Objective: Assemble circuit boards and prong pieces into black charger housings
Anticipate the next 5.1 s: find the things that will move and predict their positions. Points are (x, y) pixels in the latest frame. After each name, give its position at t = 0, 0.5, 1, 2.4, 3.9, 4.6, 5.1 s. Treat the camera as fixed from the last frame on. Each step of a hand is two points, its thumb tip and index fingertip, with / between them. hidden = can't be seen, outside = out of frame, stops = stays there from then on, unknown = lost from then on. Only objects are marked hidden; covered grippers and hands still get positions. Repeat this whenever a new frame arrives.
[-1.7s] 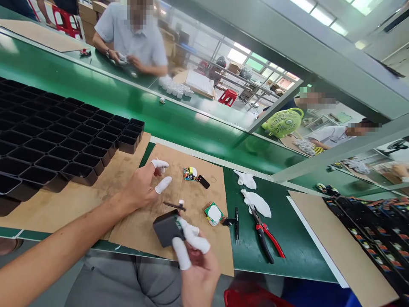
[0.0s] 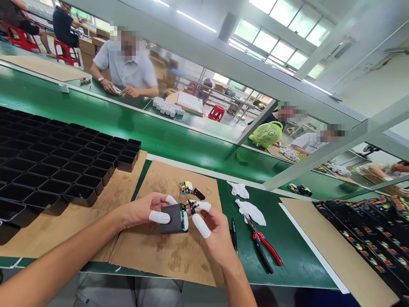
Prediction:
black charger housing: (172, 219) (171, 211) (169, 212) (162, 208) (166, 219) (168, 236) (176, 240)
circuit board with black prong cap: (186, 215) (182, 208) (176, 210) hidden hidden hidden hidden
left hand: (170, 223)/(175, 214) (179, 222)/(174, 208) (173, 222)/(170, 212) (161, 214)/(161, 210) (161, 189)/(165, 194) (160, 188)/(160, 195) (161, 190)/(160, 195)
right hand: (186, 217)/(187, 207) (181, 215)/(181, 210) (179, 220)/(173, 211) (177, 220)/(169, 223) (175, 227)/(168, 222) (172, 248)/(164, 237) (185, 240)/(183, 228)

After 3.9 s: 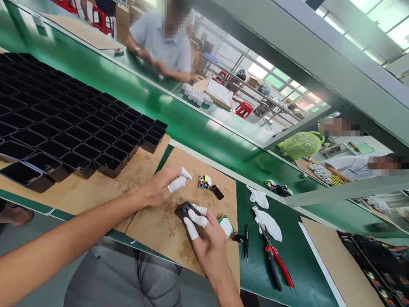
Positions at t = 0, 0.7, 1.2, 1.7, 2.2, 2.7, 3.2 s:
black charger housing: (184, 211) (185, 230) (192, 236) (210, 240) (191, 235) (186, 230) (185, 230)
right hand: (192, 222)/(186, 216) (186, 242)/(183, 230) (201, 238)/(201, 225) (221, 245)/(221, 230) (191, 250)/(196, 238) (188, 241)/(188, 229) (189, 242)/(187, 230)

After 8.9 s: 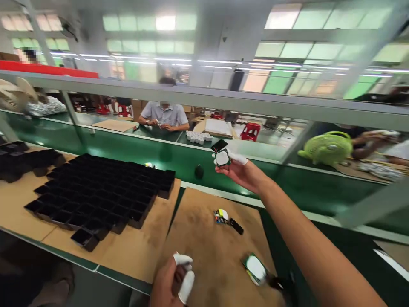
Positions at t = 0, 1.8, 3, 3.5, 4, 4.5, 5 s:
black charger housing: (165, 189) (176, 192) (232, 230) (228, 237) (225, 236) (219, 252) (225, 248)
circuit board with black prong cap: (222, 157) (297, 231) (279, 231) (250, 241) (253, 237) (249, 235) (245, 245)
left hand: (189, 272)/(190, 266) (175, 173)/(169, 167) (218, 243)/(225, 215) (225, 253)/(230, 228) (230, 254)/(221, 224) (221, 279)/(221, 239) (226, 254)/(231, 233)
right hand: (222, 153)/(218, 159) (282, 233)/(295, 227) (272, 238)/(281, 225) (251, 258)/(246, 227) (259, 251)/(245, 225) (251, 247)/(244, 224) (248, 272)/(241, 231)

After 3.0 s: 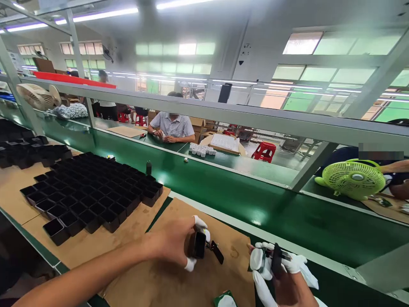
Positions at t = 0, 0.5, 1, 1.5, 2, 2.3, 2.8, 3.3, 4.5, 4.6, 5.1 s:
black charger housing: (197, 245) (195, 255) (195, 254) (188, 273) (194, 268) (191, 271) stops
circuit board with black prong cap: (262, 260) (218, 264) (224, 259) (220, 256) (210, 267) (204, 266) (202, 268) stops
left hand: (189, 262)/(203, 231) (190, 274)/(200, 245) (196, 276)/(195, 239) outside/(194, 258) (193, 276)/(202, 251) (189, 281)/(204, 249) stops
right hand: (252, 268)/(265, 253) (213, 285)/(218, 246) (225, 277)/(220, 245) (217, 271)/(220, 244) (203, 300)/(212, 250) (199, 294)/(206, 249) (200, 294)/(204, 248) (201, 288)/(202, 248) stops

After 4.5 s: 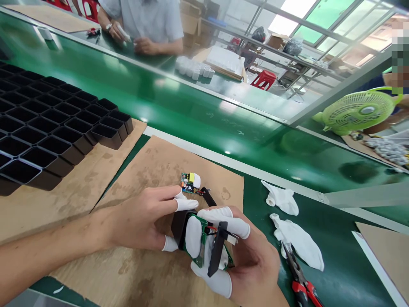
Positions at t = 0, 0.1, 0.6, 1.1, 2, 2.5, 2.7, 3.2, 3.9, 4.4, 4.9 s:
right hand: (195, 256)/(204, 219) (193, 257)/(204, 221) (196, 254)/(205, 221) (197, 250)/(204, 219) (202, 256)/(209, 221) (203, 253)/(205, 221) (202, 252)/(205, 221) (199, 250)/(206, 220) (199, 254)/(209, 219) (193, 254)/(200, 220) (186, 256)/(197, 214)

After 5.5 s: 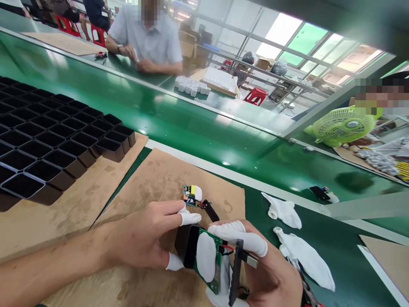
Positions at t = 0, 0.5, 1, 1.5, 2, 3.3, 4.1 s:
black charger housing: (187, 246) (183, 248) (184, 246) (189, 246) (192, 245) (186, 230) outside
circuit board with black prong cap: (210, 258) (200, 257) (197, 254) (195, 247) (197, 247) (193, 231) hidden
left hand: (185, 257)/(204, 225) (182, 259)/(205, 228) (182, 255)/(203, 229) (187, 260)/(207, 230) (188, 250)/(205, 230) (193, 245)/(194, 213) outside/(128, 267)
right hand: (202, 274)/(214, 236) (191, 277)/(202, 232) (190, 277)/(200, 228) (187, 273)/(204, 215) (207, 260)/(208, 213) (200, 256)/(200, 241) outside

